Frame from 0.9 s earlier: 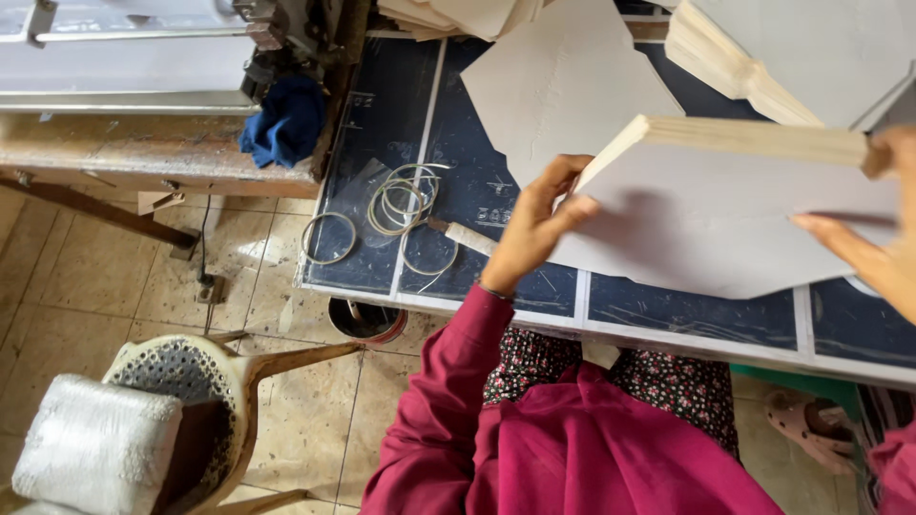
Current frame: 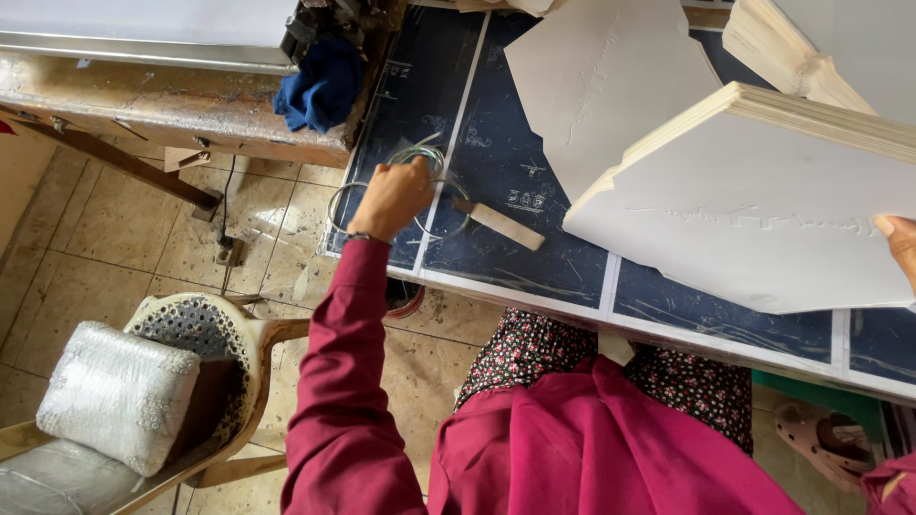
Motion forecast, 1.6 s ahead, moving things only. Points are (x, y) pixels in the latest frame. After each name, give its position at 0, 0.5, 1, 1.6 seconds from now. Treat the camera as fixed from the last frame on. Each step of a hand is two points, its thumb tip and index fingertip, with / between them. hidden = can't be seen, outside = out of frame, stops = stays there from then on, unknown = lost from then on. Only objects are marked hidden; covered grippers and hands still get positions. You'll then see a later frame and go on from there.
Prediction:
thick stack of white die-cut cardboard blanks: (751, 200) (748, 198) (787, 210) (828, 212)
bunch of coiled pale bands: (421, 172) (370, 91) (419, 149) (419, 149)
single die-cut cardboard sheet: (608, 86) (608, 86) (608, 86) (696, 21)
left hand: (431, 176)/(424, 184) (365, 77)/(352, 71) (516, 104)/(475, 88) (608, 46)/(607, 50)
right hand: (881, 219)/(872, 217) (883, 225)/(875, 220) (902, 222)/outside (912, 242)/outside

